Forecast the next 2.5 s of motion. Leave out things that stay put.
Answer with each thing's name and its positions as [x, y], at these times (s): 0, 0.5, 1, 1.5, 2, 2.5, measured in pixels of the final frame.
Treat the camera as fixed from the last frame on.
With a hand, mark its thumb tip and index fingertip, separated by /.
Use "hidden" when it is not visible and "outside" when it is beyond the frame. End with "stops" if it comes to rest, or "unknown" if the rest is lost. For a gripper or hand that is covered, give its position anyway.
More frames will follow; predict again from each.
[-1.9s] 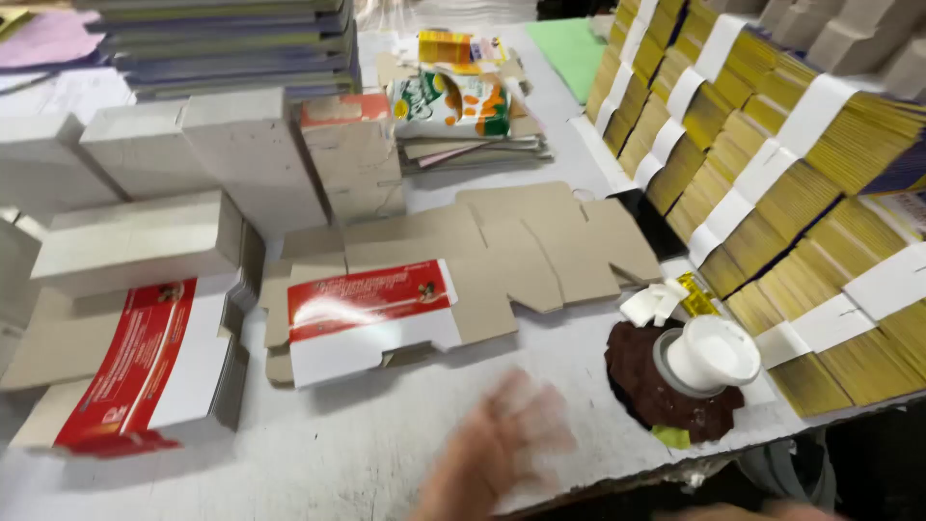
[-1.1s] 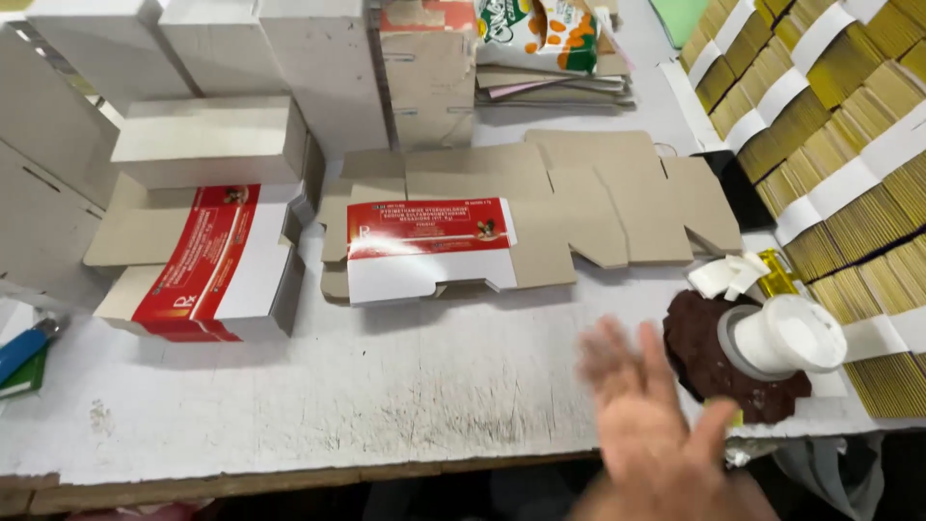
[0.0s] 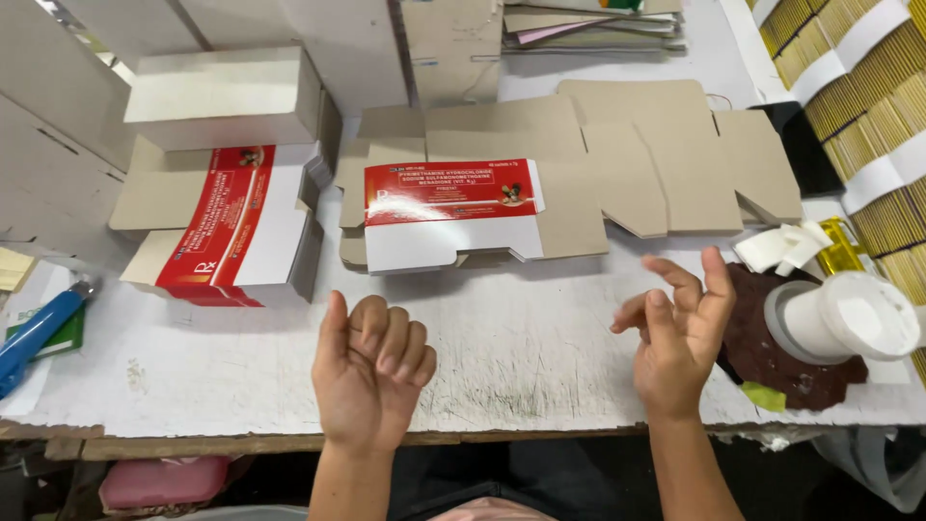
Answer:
left hand: [328, 294]/[360, 352] [347, 287]/[445, 245] [558, 348]/[535, 317] [392, 249]/[389, 255] [350, 177]/[368, 195] [385, 192]/[359, 163]
right hand: [668, 289]/[698, 252] [668, 343]/[701, 264] [608, 331]/[617, 238] [728, 353]/[758, 274] [664, 181]/[713, 155] [665, 181]/[703, 153]

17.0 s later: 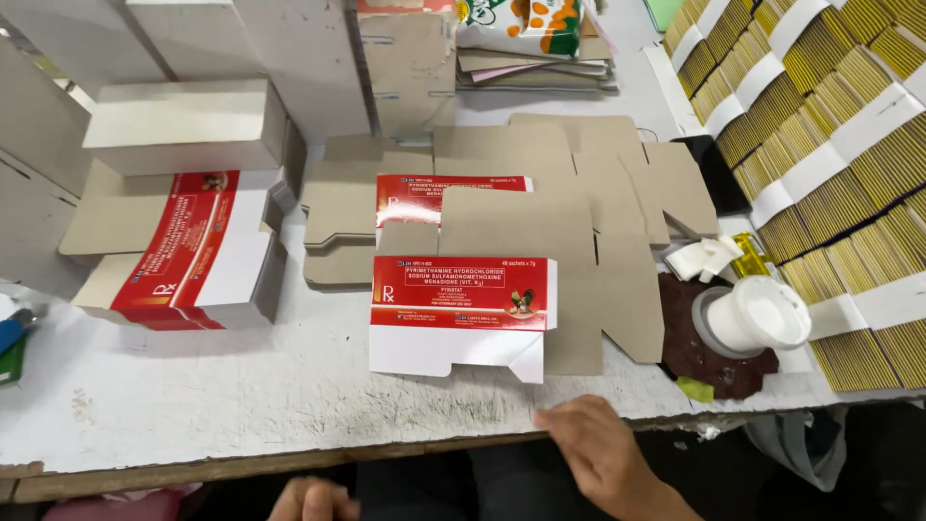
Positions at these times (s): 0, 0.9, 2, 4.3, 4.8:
red and white medicine carton blank: [506, 287] [506, 404] [514, 355] [450, 322] [460, 327]
right hand: [561, 431]/[544, 406] [609, 377]/[630, 327] [532, 402]/[546, 330] unknown

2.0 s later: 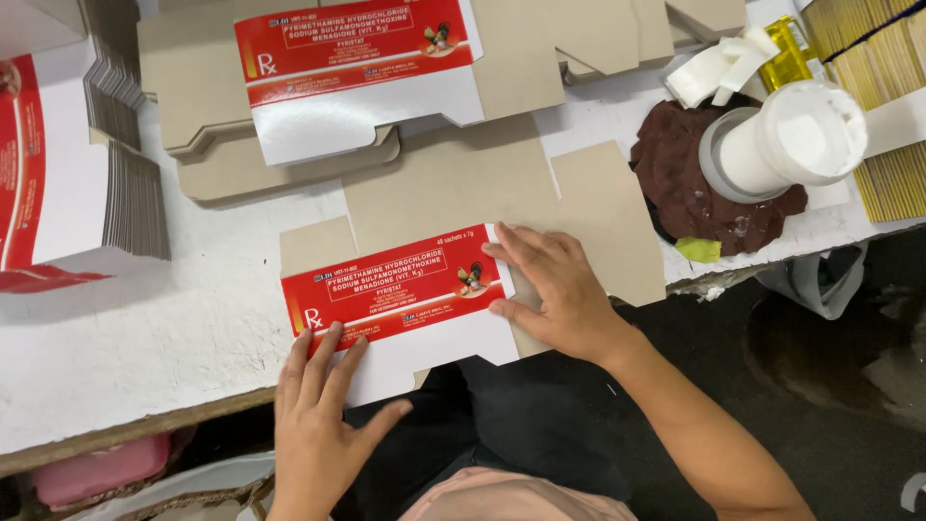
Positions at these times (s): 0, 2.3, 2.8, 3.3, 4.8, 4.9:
red and white medicine carton blank: [460, 260] [397, 214] [403, 222] [433, 277] [450, 257] [447, 264]
left hand: [403, 401]/[357, 338] [426, 247]/[422, 220] [439, 275]/[437, 241] [448, 383]/[412, 264] [460, 358]/[429, 270] [463, 361]/[435, 274]

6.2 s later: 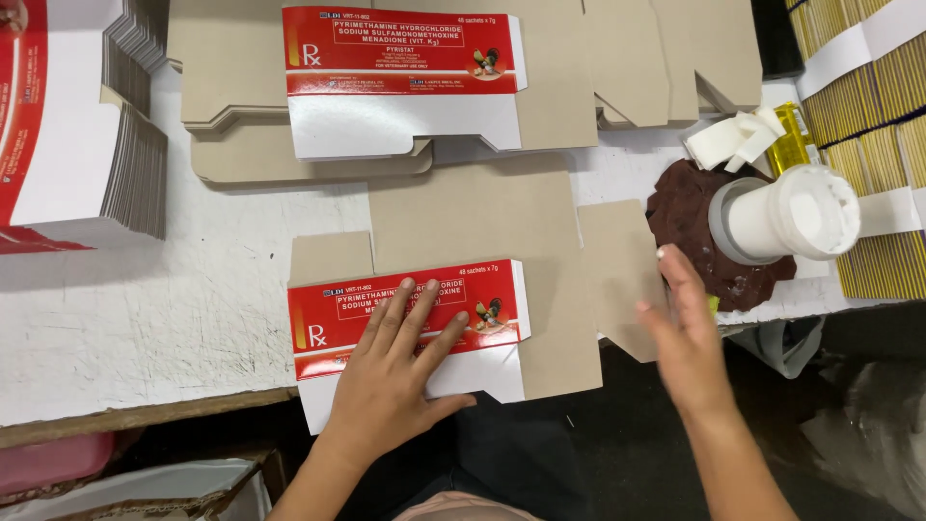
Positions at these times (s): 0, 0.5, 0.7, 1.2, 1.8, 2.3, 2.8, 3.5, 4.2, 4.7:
red and white medicine carton blank: [470, 292] [450, 300] [447, 299] [443, 296] [441, 305] [313, 262] hidden hidden hidden hidden
red and white medicine carton blank: [463, 52] [463, 52] [463, 52] [463, 52] [461, 55] [481, 334] [455, 306] [462, 296] stops
left hand: [474, 406]/[463, 313] [472, 402]/[459, 314] [472, 401]/[458, 315] [506, 394]/[473, 305] [532, 357]/[514, 290] [540, 382]/[524, 320] unknown
right hand: [634, 314]/[646, 262] [560, 312]/[575, 243] [542, 314]/[557, 250] [538, 310]/[548, 250] [501, 180]/[496, 93] [556, 428]/[523, 364] [520, 302]/[532, 238] [513, 309]/[533, 239] [754, 263]/[817, 211] [746, 260]/[787, 224]

